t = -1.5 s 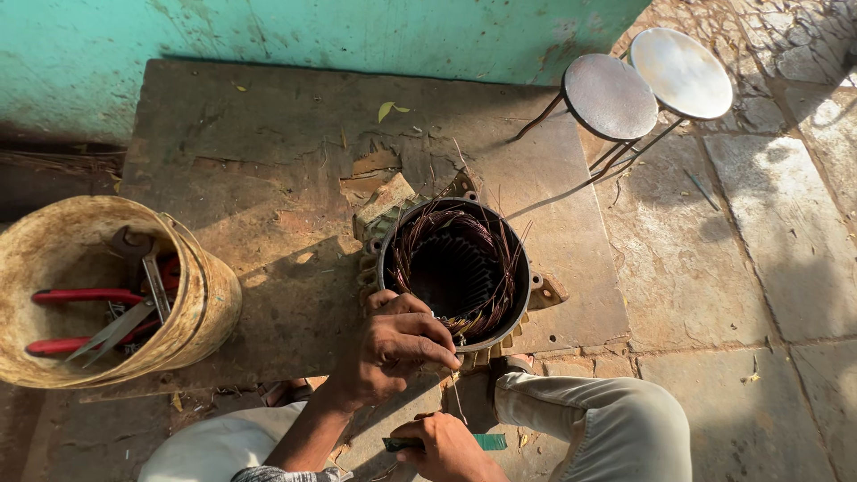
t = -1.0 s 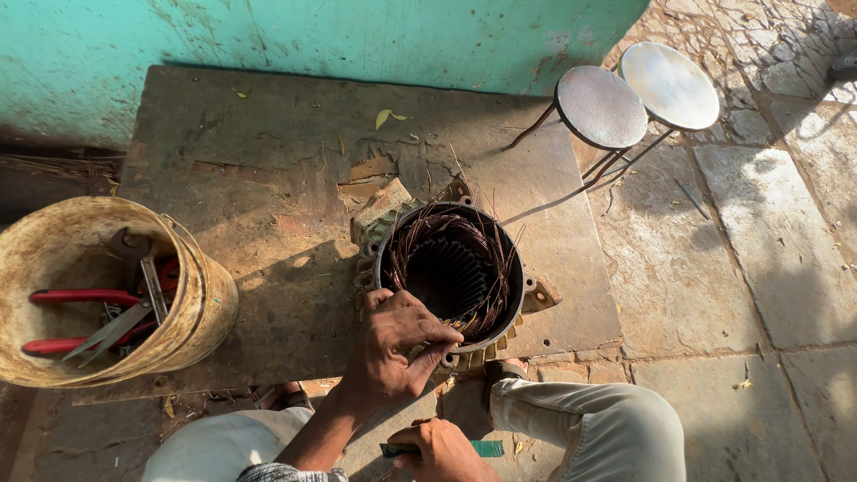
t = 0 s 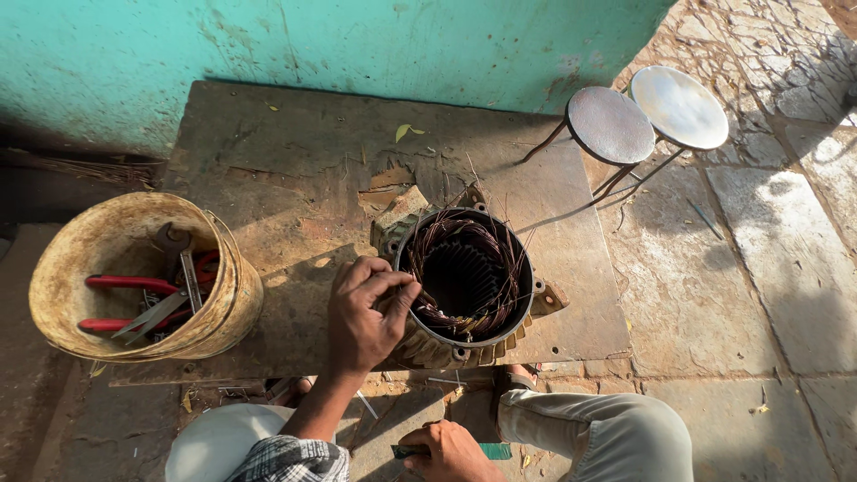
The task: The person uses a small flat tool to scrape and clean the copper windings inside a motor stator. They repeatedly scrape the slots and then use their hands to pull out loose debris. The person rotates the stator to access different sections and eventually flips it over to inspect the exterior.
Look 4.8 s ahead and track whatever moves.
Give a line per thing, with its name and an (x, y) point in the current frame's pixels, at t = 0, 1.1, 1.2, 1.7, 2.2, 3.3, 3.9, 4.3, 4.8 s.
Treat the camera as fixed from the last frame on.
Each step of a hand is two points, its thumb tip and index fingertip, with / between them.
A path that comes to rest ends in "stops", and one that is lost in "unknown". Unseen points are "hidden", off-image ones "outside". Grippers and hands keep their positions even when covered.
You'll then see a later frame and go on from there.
green and yellow flat scraper blade: (458, 451) (485, 446) (519, 428) (555, 298) (562, 284) stops
left hand: (417, 288)/(405, 282) (438, 288)/(418, 282) (439, 287)/(418, 279) (463, 266)/(438, 212) (477, 234)/(472, 211) (499, 288)/(468, 199) (452, 233)/(456, 238) (448, 232)/(457, 233) (459, 294)/(466, 208)
right hand: (409, 468)/(403, 446) (436, 471)/(429, 451) (478, 459)/(467, 441) (547, 327)/(544, 315) (528, 340)/(519, 303) (498, 299)/(500, 288) (507, 239)/(481, 202) (507, 283)/(503, 212) (451, 331)/(483, 222)

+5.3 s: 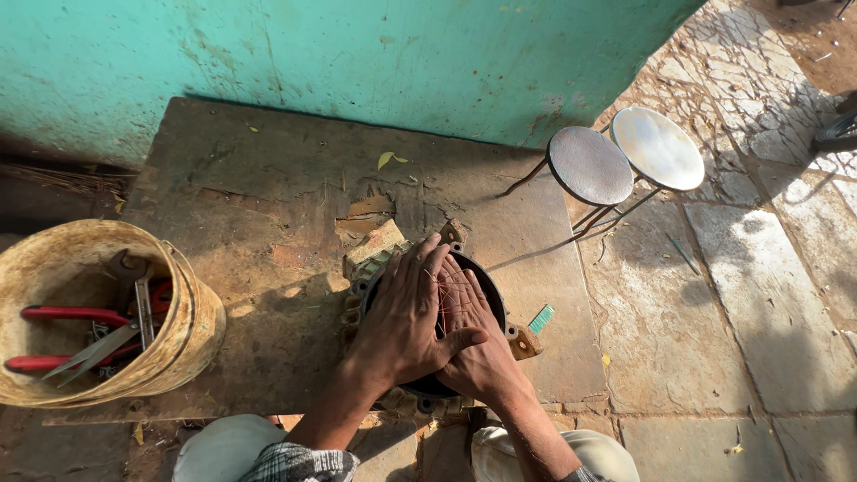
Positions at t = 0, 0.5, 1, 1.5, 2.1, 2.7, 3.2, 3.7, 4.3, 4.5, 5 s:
left hand: (477, 338)/(438, 243) (416, 282)/(435, 263) (418, 270)/(422, 269) (415, 263)/(420, 266) (429, 275)/(412, 279) (407, 270)/(404, 273) (399, 267)/(402, 274) (378, 257)/(386, 262) (397, 280)/(402, 274) (402, 284)/(411, 268) (410, 314)/(420, 263)
right hand: (428, 334)/(444, 265) (414, 336)/(465, 257) (436, 328)/(451, 315) (442, 330)/(458, 302) (441, 305)/(445, 290) (435, 282)/(458, 303) (418, 333)/(462, 277) (422, 325)/(421, 293) (417, 332)/(419, 308) (414, 339)/(421, 283) (403, 329)/(409, 283)

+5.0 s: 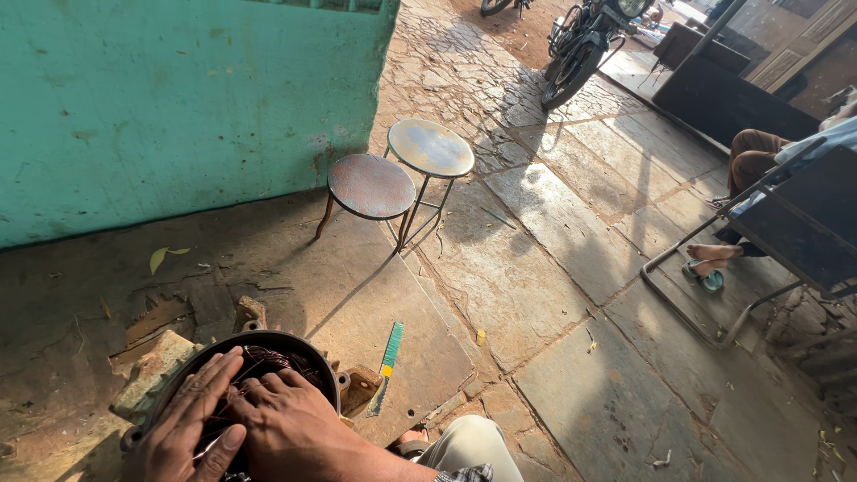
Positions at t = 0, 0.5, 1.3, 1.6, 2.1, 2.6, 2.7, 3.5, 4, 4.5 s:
left hand: (236, 423)/(230, 360) (284, 442)/(233, 364) (255, 467)/(241, 376) outside/(244, 383) outside/(253, 382) (225, 443)/(147, 393) (234, 444)/(155, 394) (210, 464)/(156, 390) (240, 460)/(158, 382) (235, 457)/(162, 388)
right hand: (240, 442)/(229, 386) (292, 364)/(274, 327) (279, 407)/(265, 388) (284, 436)/(266, 380) (288, 442)/(274, 384) (268, 463)/(252, 397) (268, 468)/(253, 401) (349, 341)/(346, 296) (311, 378)/(304, 370) (302, 384)/(292, 368)

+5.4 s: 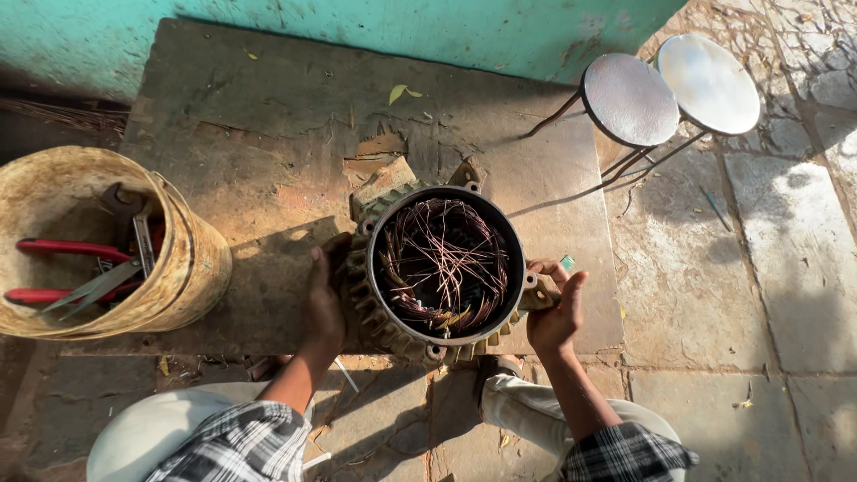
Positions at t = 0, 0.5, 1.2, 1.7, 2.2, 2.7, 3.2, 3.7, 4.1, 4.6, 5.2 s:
finned motor stator with copper windings: (442, 268) (438, 277) (421, 264) (394, 241) (367, 224) (336, 131) (329, 127) (372, 165) (385, 167) (395, 155) (387, 159)
left hand: (312, 253)/(349, 239) (306, 258)/(349, 243) (345, 285)/(331, 239) (284, 184)/(306, 172) (230, 170)/(279, 166) (264, 133)/(234, 109) (271, 153)/(240, 129) (261, 151)/(279, 137) (352, 200)/(312, 178) (384, 202)/(371, 197) (377, 236)/(393, 218)
right hand: (584, 278)/(534, 274) (533, 292)/(534, 275) (531, 258)/(512, 277) (490, 169)/(486, 214) (429, 113)/(449, 159) (344, 18)/(388, 51) (358, 17)/(385, 31) (480, 121)/(500, 138) (472, 94)/(510, 93) (448, 66)/(469, 72) (454, 70)/(466, 71)

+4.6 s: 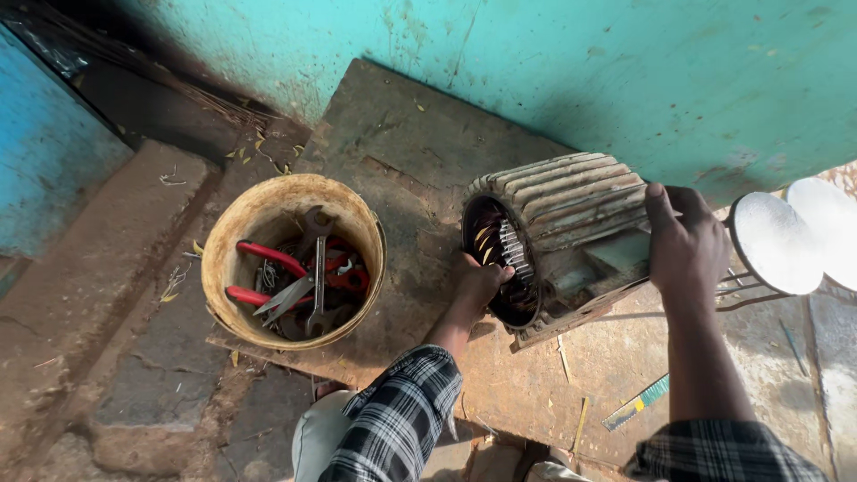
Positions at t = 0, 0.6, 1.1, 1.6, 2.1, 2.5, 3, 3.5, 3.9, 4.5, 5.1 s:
finned motor stator with copper windings: (557, 241) (559, 246) (554, 246) (556, 244) (551, 253) (524, 240) (531, 230) (533, 231) (532, 237) (512, 230) (541, 245)
left hand: (512, 270)/(493, 259) (506, 305)/(529, 295) (511, 328)/(537, 294) (562, 367)/(543, 283) (556, 344)/(541, 303) (541, 338)/(515, 288) (504, 327)/(502, 287) (511, 320)/(501, 288) (512, 318)/(492, 295) (446, 221)/(434, 214) (481, 197)/(470, 207)
right hand: (655, 188)/(660, 192) (658, 192)/(657, 191) (652, 192)/(655, 190) (652, 192)/(652, 188) (649, 206)/(649, 199) (620, 211)/(624, 197) (632, 208)/(628, 190) (635, 208)/(629, 189) (660, 182)/(642, 187) (603, 137)/(593, 176) (644, 185)/(641, 226)

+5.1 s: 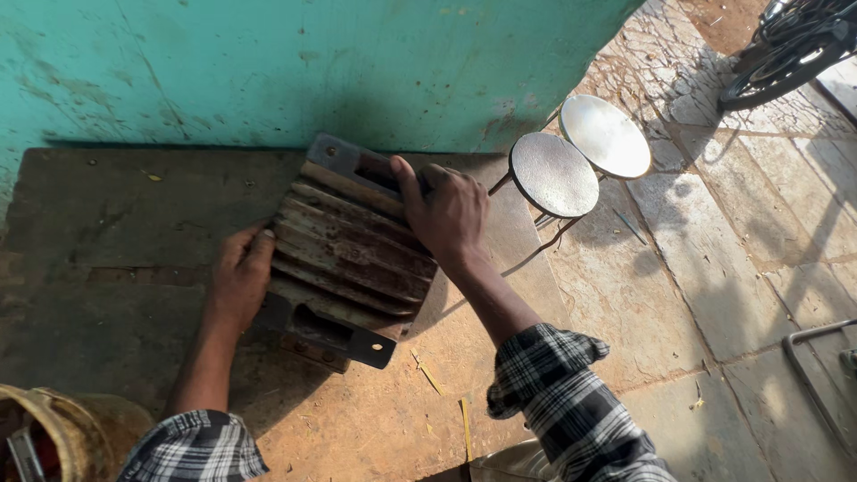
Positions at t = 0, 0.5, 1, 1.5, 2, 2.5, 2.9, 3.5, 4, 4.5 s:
finned motor stator with copper windings: (351, 254) (356, 234) (348, 222) (308, 257) (364, 305) (367, 328) (407, 366) (410, 379) stops
left hand: (268, 234)/(270, 245) (269, 237)/(229, 246) (268, 157)/(237, 157) (216, 218)/(194, 227) (272, 264)/(245, 286) (280, 318)/(268, 358) (348, 441)/(331, 480) outside/(392, 443) (405, 461)/(410, 434) (406, 456)/(410, 429)
right hand: (397, 160)/(422, 196) (404, 141)/(429, 179) (411, 143)/(440, 191) (374, 196)/(393, 219) (446, 265)/(455, 287) (460, 312)/(471, 320) (501, 423)/(497, 405) outside/(455, 428) outside/(432, 437) (448, 453)/(434, 436)

